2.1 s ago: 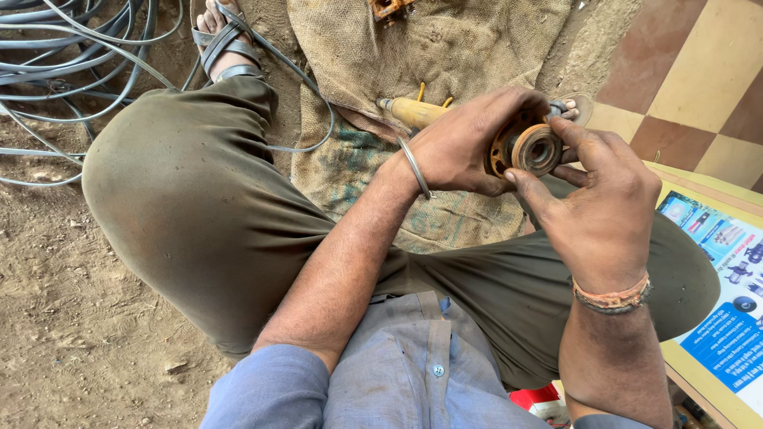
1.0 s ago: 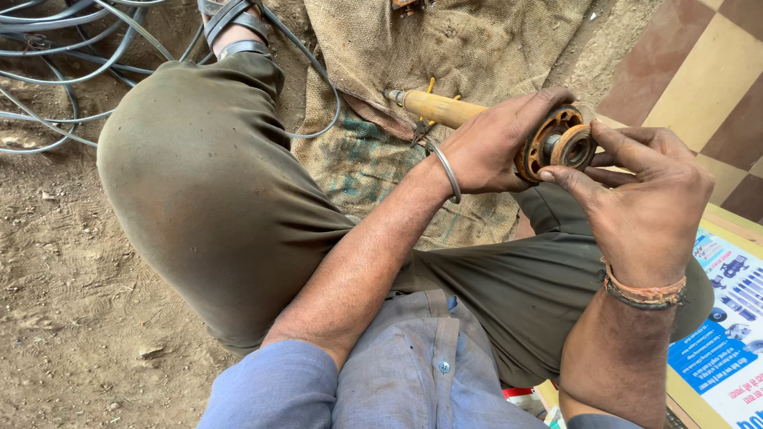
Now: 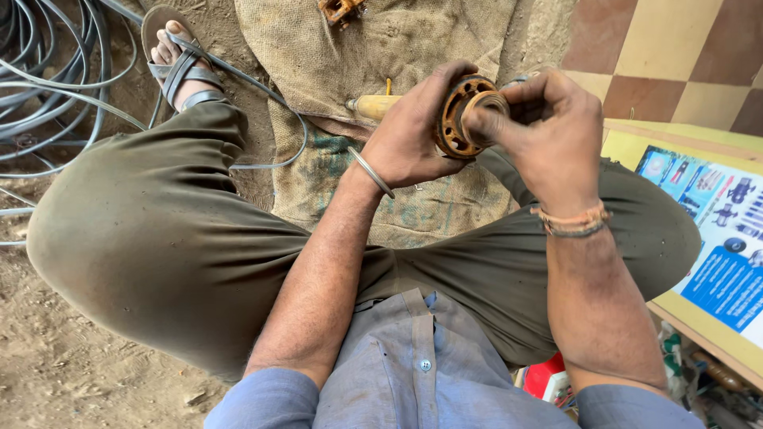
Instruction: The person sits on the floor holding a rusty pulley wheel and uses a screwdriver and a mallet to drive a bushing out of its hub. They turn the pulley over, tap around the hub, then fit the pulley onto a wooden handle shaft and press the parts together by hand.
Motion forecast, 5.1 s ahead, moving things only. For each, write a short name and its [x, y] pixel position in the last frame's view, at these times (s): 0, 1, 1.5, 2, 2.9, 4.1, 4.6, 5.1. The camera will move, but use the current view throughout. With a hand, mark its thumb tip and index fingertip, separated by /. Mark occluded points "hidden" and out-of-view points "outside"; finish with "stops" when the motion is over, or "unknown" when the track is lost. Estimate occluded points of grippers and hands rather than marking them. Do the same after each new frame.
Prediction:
rusty pulley wheel: [471, 117] [466, 117] [447, 140] [446, 130] [446, 130] [500, 52] [533, 9] [557, 24]
long tan shaft with metal tip: [387, 108] [378, 110] [370, 117] [367, 119] [365, 121] [396, 81] [421, 67] [443, 73]
left hand: [471, 154]/[469, 66] [466, 157]/[461, 66] [453, 147]/[440, 111] [446, 139]/[433, 113] [443, 137]/[433, 109] [470, 77]/[455, 60] [480, 32]/[478, 26] [503, 49]/[504, 31]
right hand: [473, 108]/[503, 102] [452, 154]/[482, 89] [448, 187]/[465, 118] [538, 192]/[581, 70] [445, 91]/[435, 16] [496, 83]/[512, 17] [528, 39]/outside [549, 47]/outside

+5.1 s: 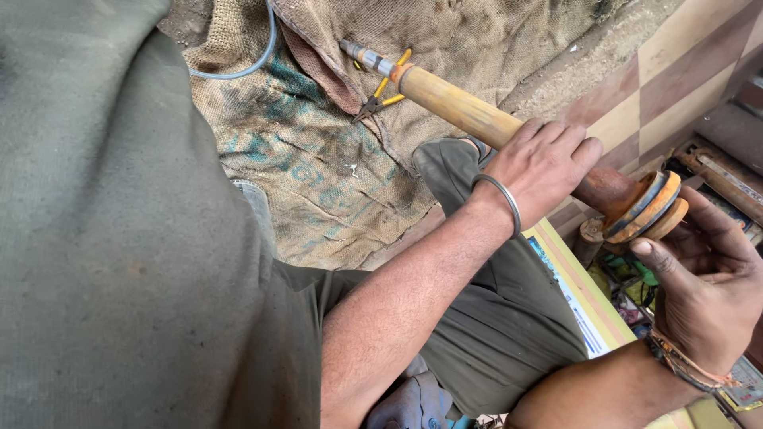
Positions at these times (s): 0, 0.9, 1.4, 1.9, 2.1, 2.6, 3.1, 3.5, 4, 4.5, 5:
rusty pulley wheel: [646, 210] [653, 203] [664, 205] [663, 206] stops
left hand: [570, 164]/[585, 151] [611, 186]/[635, 162] [624, 197]/[655, 162] [623, 206]/[655, 163] [621, 204]/[652, 165] [630, 203]/[654, 165] [629, 201]/[650, 169] [627, 199]/[652, 166] [624, 197]/[648, 163] [629, 207]/[646, 170] [627, 209]/[646, 171]
right hand: [639, 239]/[684, 189] [655, 238]/[721, 192] [650, 253]/[731, 195] [655, 257]/[733, 188] [649, 257]/[730, 191] [650, 257]/[731, 189] [649, 256]/[730, 190] [653, 255]/[733, 190] [654, 258]/[734, 189] [647, 259]/[728, 193] [644, 258]/[725, 199]

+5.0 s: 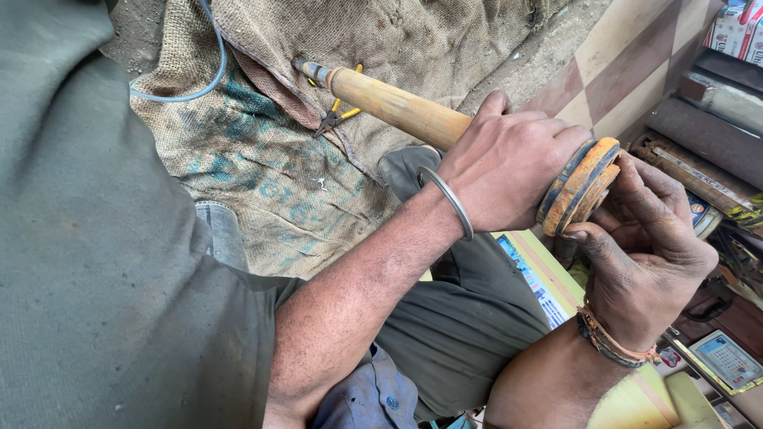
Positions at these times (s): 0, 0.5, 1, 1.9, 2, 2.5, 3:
left hand: [559, 191]/[567, 153] [556, 192]/[568, 152] [554, 192]/[568, 151] [551, 188]/[566, 149] [550, 188]/[567, 147] [562, 160]/[568, 140] [555, 178]/[558, 171]
right hand: [569, 230]/[629, 170] [573, 228]/[631, 166] [573, 228]/[631, 168] [575, 230]/[627, 170] [576, 231]/[627, 170] [574, 230]/[637, 162] [581, 231]/[611, 190]

